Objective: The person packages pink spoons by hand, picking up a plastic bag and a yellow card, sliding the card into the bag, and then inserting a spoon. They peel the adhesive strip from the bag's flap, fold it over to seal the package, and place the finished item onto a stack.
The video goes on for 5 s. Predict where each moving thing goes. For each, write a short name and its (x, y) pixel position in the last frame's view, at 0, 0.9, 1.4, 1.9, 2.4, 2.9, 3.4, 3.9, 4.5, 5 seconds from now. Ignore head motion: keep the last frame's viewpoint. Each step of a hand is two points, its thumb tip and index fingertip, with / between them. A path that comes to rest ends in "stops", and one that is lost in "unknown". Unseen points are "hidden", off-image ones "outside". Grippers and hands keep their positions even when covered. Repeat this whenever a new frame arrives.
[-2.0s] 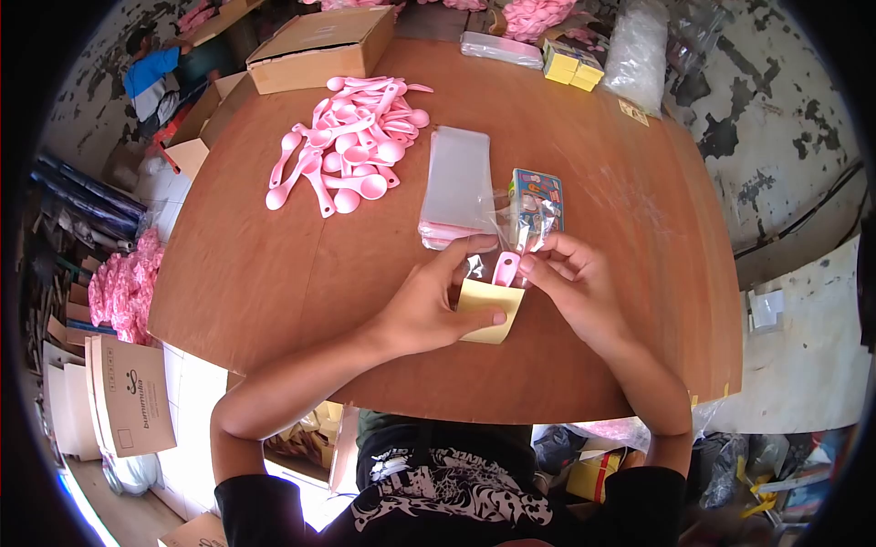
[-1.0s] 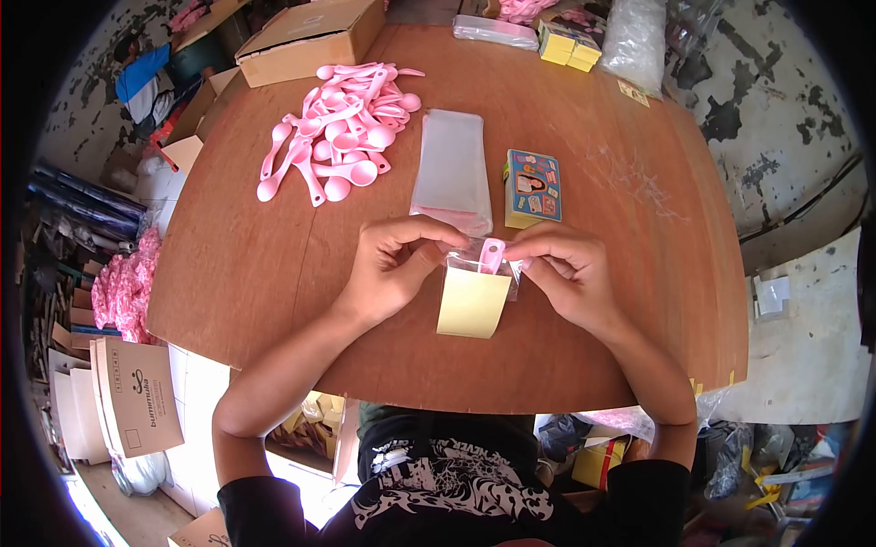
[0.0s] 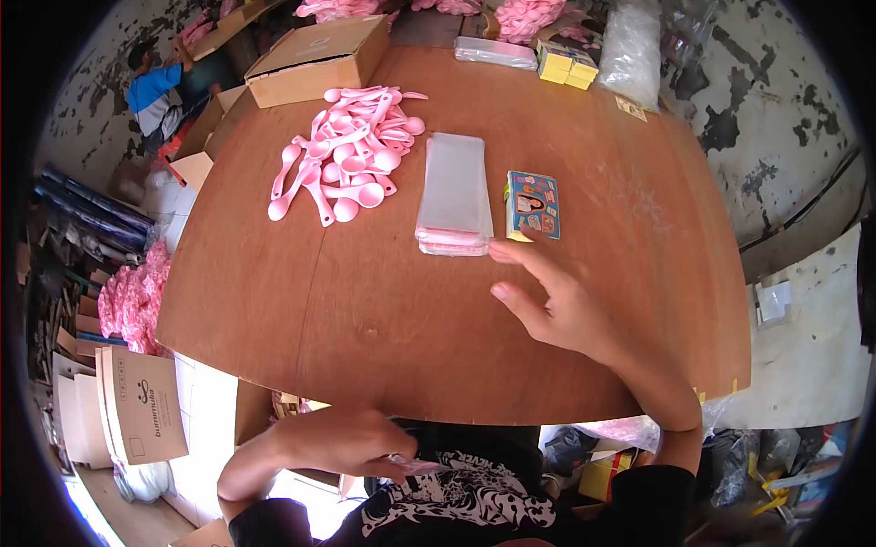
clear plastic bag: (454, 190) (453, 184) (451, 191) (445, 233) (436, 254) (457, 278) (477, 283) (459, 303) (447, 345) (450, 298)
yellow-backed picture card: (534, 205) (534, 205) (534, 205) (514, 200) (530, 188) (490, 246) (470, 292) (426, 334) (402, 367) (419, 330)
left hand: (403, 477)/(396, 460) (452, 246)/(455, 228) (419, 222)/(421, 208) (441, 246)/(438, 233) (441, 234)/(436, 207) (466, 276)/(469, 238) (504, 260)/(512, 238) (458, 320)/(466, 286) (444, 368)/(463, 342) (460, 313)/(465, 286)
right hand: (498, 285)/(496, 248) (462, 235)/(473, 225) (470, 202)/(457, 192) (519, 227)/(523, 212) (557, 212)/(558, 205) (541, 216)/(538, 207) (514, 272)/(500, 254) (523, 226)/(507, 210) (385, 146)/(395, 138) (536, 160)/(521, 159)

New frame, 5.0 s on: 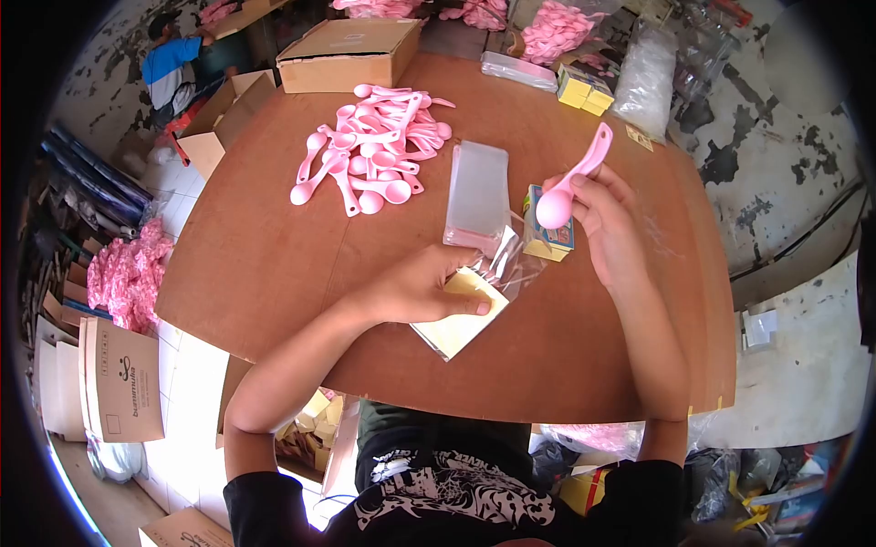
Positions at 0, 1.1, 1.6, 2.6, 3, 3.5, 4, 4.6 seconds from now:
clear plastic bag: (475, 294) (466, 327) (466, 330) (474, 343) (489, 328) (472, 284) stops
yellow-backed picture card: (458, 316) (452, 340) (445, 350) (448, 367) (459, 357) (458, 317) stops
pink plastic spoon: (575, 175) (506, 272) (488, 297) (501, 320) (496, 313) (475, 276) stops
thin clear adhesive backing strip: hidden hidden hidden (517, 282) (554, 262) hidden hidden hidden
left hand: (486, 308)/(490, 284) (497, 269)/(506, 275) (495, 268)/(506, 258) (480, 309)/(516, 272) (477, 296)/(507, 262) (448, 238)/(472, 206) (456, 241)/(472, 206) (456, 243)/(477, 212)
right hand: (572, 175)/(558, 173) (530, 235)/(529, 226) (508, 270)/(514, 260) (530, 275)/(540, 273) (577, 247)/(578, 244) (661, 215)/(654, 199) (613, 225)/(612, 211) (599, 237)/(597, 230)

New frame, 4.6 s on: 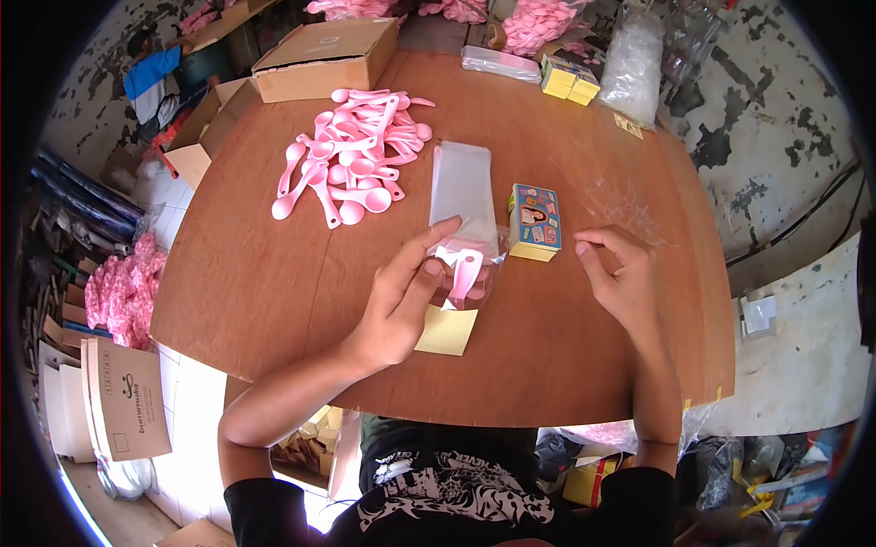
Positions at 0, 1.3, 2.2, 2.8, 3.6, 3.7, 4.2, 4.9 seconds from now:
clear plastic bag: (456, 293) (478, 318) (486, 305) (486, 313) (489, 327) (489, 327) (480, 325) hidden
yellow-backed picture card: (446, 330) (464, 351) (479, 338) (485, 334) (489, 340) (489, 340) (477, 340) hidden
pink plastic spoon: (461, 287) (489, 307) (473, 300) (476, 295) (477, 294) (477, 293) (471, 291) hidden
left hand: (433, 257)/(455, 222) (464, 282)/(480, 235) (496, 342)/(496, 270) (473, 274)/(491, 273) (457, 278)/(477, 281) (456, 277)/(477, 282) (476, 319)/(473, 279) (279, 397)/(269, 377)
right hand: (586, 239)/(583, 231) (543, 270)/(538, 255) (513, 234)/(513, 242) (509, 282)/(502, 276) (527, 286)/(513, 286) (527, 285)/(512, 287) (508, 313)/(509, 283) (514, 293)/(514, 263)

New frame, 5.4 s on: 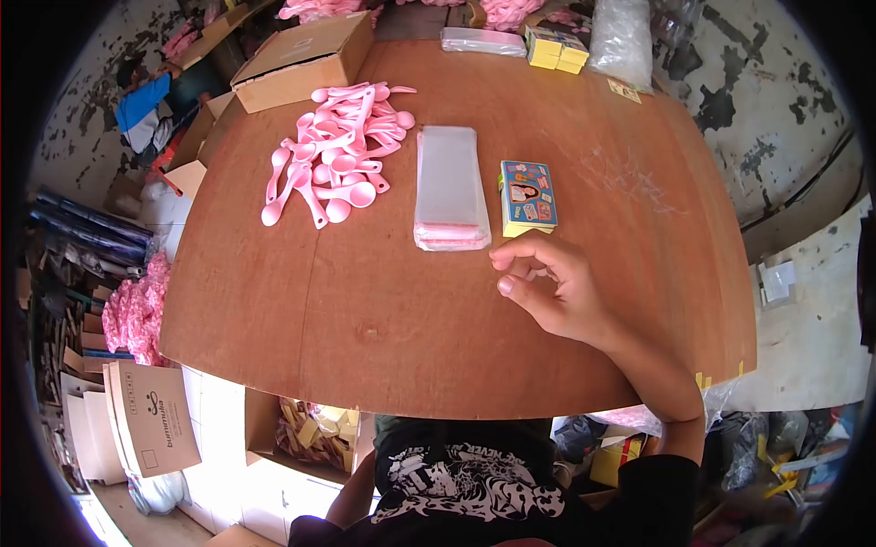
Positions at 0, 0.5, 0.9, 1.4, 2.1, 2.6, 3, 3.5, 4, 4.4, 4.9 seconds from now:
left hand: (387, 415)/(390, 408) (384, 409)/(386, 400) (383, 406)/(385, 397) (377, 394)/(378, 383) (459, 361)/(476, 341) (457, 369)/(477, 349) (421, 441)/(453, 425) (440, 451)/(470, 434) (389, 183)/(399, 173) (387, 199)/(399, 186) (390, 201)/(403, 187)
right hand: (504, 279)/(496, 255) (501, 282)/(493, 259) (502, 284)/(494, 263) (502, 282)/(495, 266) (515, 284)/(507, 272) (525, 254)/(517, 243) (491, 236)/(486, 224) (481, 248)/(474, 231) (496, 218)/(493, 210) (479, 227)/(476, 220) (471, 233)/(467, 214)

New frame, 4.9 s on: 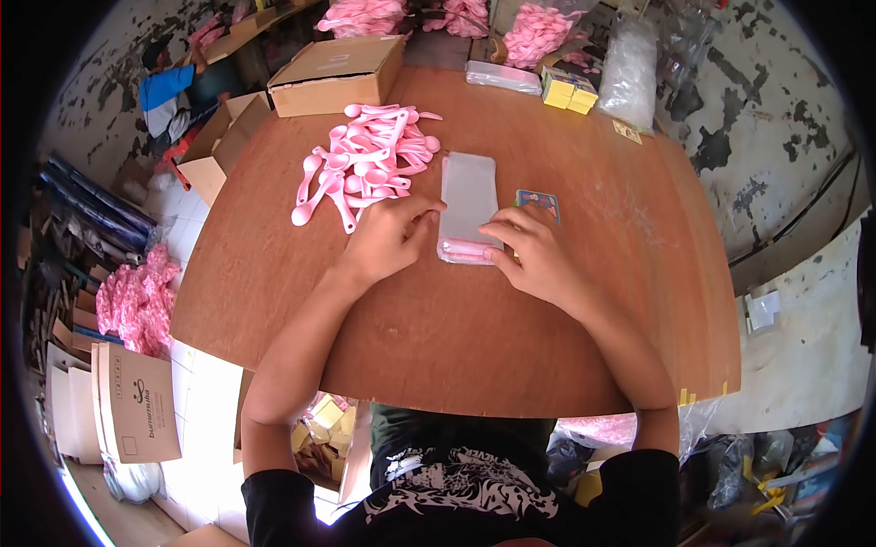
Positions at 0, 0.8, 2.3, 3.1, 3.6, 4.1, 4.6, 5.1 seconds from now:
clear plastic bag: (469, 205) (469, 205) (469, 206) (473, 219) (455, 216) (463, 246) (474, 276) (475, 269)
yellow-backed picture card: (539, 205) (539, 205) (539, 205) (539, 205) (539, 205) (534, 213) (509, 222) (471, 272)
left hand: (425, 213)/(437, 202) (430, 221)/(440, 210) (432, 233)/(454, 208) (461, 238)/(462, 229) (440, 204)/(449, 202) (459, 225)/(460, 222) (481, 250)/(485, 246) (492, 248)/(496, 234)
right hand: (491, 247)/(489, 231) (483, 253)/(480, 239) (493, 230)/(487, 225) (514, 225)/(508, 216) (554, 244)/(550, 228) (555, 214)/(565, 206) (549, 204)/(547, 200) (499, 256)/(494, 240)

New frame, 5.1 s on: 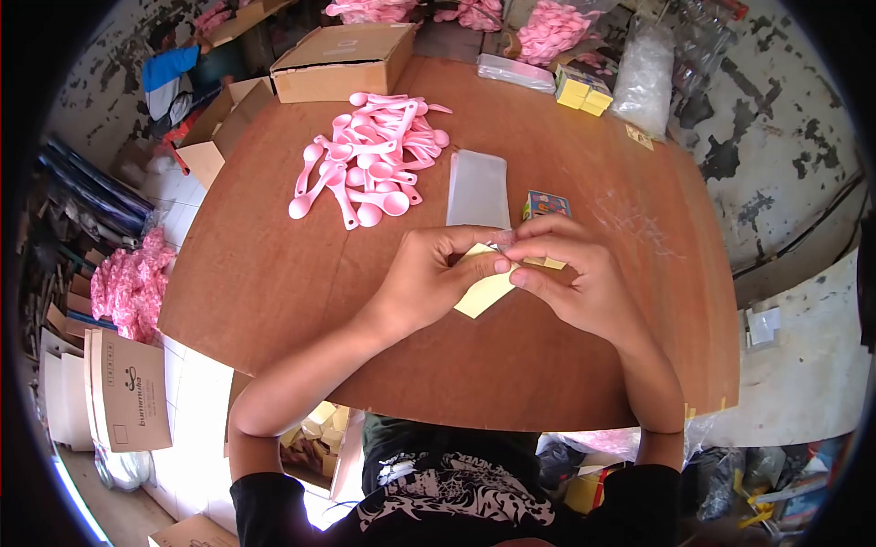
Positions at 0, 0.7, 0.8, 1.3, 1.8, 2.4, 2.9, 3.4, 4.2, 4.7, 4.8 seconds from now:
clear plastic bag: (483, 276) (484, 351) (483, 360) (468, 329) (471, 279) (478, 301) (480, 325) (493, 297) (511, 277) (532, 241) (520, 266)
yellow-backed picture card: (483, 283) (444, 365) (439, 371) (445, 347) (457, 304) (469, 321) (466, 346) (491, 320) (508, 306) (532, 264) (520, 292)
pink plastic spoon: (344, 200) (344, 200) (341, 200) (373, 177) (562, 228) (496, 273) (499, 294) (501, 276) (517, 265) (510, 244) (501, 270)
left hand: (508, 259)/(512, 243) (485, 379)/(500, 358) (476, 393)/(499, 372) (478, 363)/(497, 337) (494, 292)/(491, 265) (495, 253)/(502, 266) (484, 284)/(498, 247) (484, 264)/(501, 222) (489, 263)/(482, 198) (516, 290)/(499, 204) (516, 299)/(510, 229)
right hand: (516, 269)/(512, 251) (390, 198)/(381, 186) (357, 202)/(352, 189) (394, 178)/(389, 166) (575, 217)/(574, 200) (515, 238)/(524, 233) (520, 262)/(525, 254) (619, 204)/(613, 201) (544, 207)/(537, 205) (556, 193)/(551, 194) (552, 194)/(546, 201)

